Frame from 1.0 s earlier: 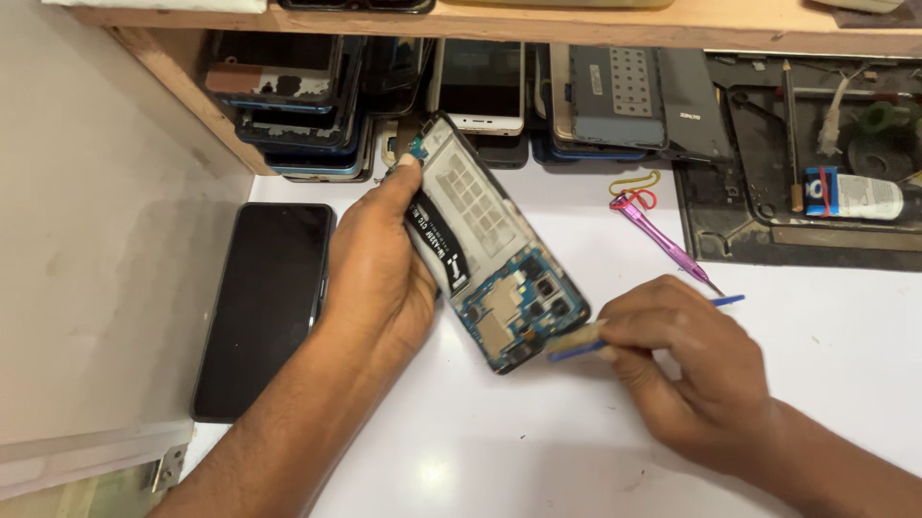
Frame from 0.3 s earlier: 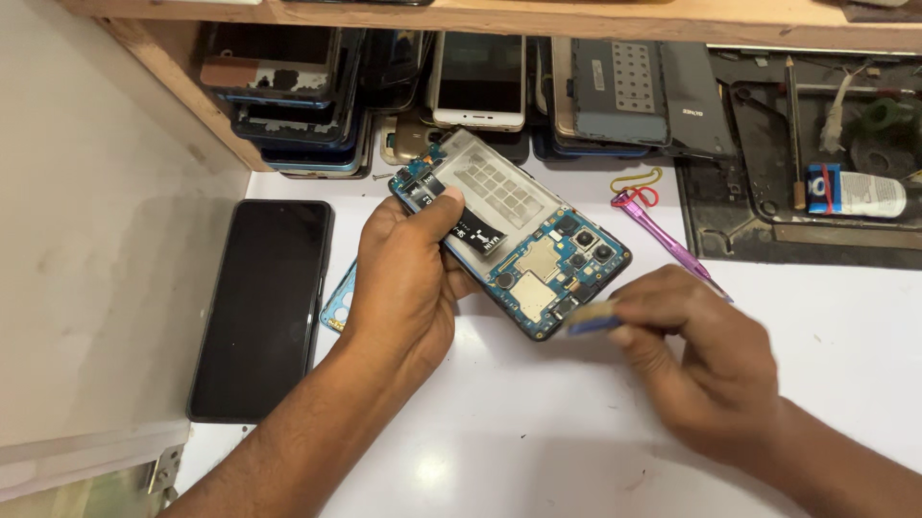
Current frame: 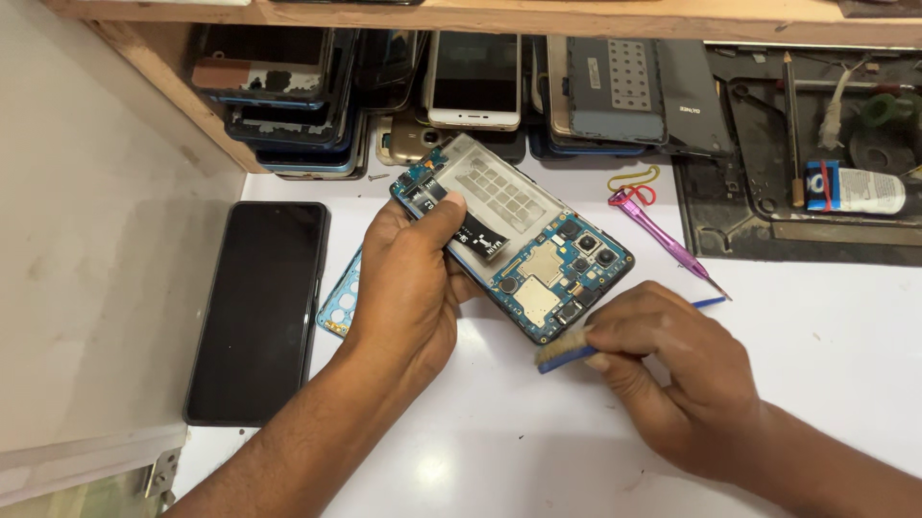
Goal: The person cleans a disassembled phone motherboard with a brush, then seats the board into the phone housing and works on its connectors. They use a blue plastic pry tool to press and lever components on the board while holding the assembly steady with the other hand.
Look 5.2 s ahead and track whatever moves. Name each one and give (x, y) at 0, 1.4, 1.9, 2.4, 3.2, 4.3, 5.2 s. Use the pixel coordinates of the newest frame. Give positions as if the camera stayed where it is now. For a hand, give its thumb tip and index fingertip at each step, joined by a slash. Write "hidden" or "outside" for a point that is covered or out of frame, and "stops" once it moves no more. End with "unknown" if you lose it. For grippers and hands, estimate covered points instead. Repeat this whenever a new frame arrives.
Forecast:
disassembled phone with exposed motherboard: (511, 239) (487, 219) (488, 220) (493, 227) (479, 206) (472, 171) (510, 200)
blue toothbrush: (631, 334) (660, 298) (709, 264) (680, 293) (675, 296) (663, 272) (630, 290)
left hand: (452, 196)/(463, 189) (438, 178)/(439, 158) (445, 179)/(434, 154) (458, 190)/(447, 176) (432, 175)/(454, 164) (442, 168)/(474, 184) (487, 198)/(512, 212)
right hand: (592, 356)/(598, 338) (612, 316)/(614, 296) (652, 268)/(655, 254) (613, 314)/(608, 300) (630, 308)/(608, 283) (630, 270)/(628, 245) (611, 295)/(603, 261)

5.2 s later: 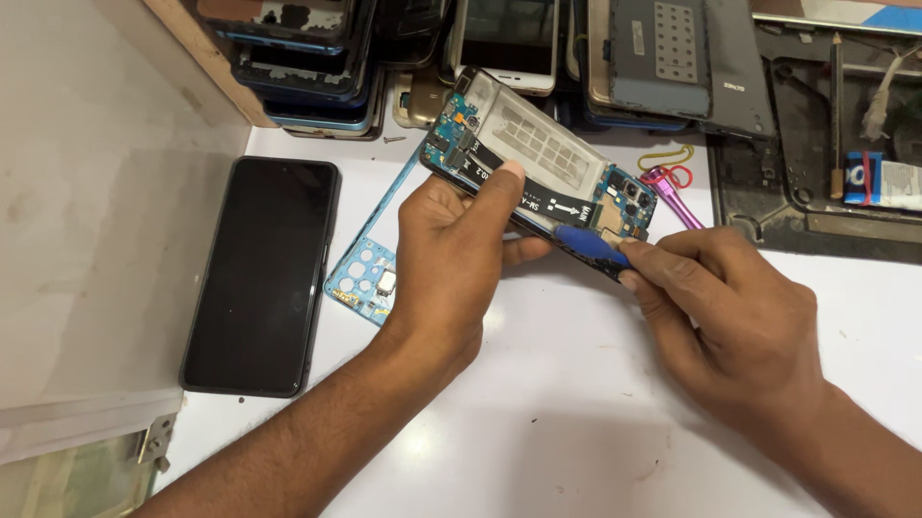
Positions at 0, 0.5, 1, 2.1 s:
disassembled phone with exposed motherboard: (536, 171) (509, 145) (530, 169) (554, 188)
blue toothbrush: (655, 275) (673, 270) (665, 273) (701, 242)
left hand: (511, 167)/(537, 184) (479, 142)/(509, 163) (505, 162)/(531, 180) (528, 183)/(558, 195)
right hand: (633, 279)/(630, 243) (663, 278)/(648, 241) (658, 278)/(643, 239) (684, 242)/(675, 210)

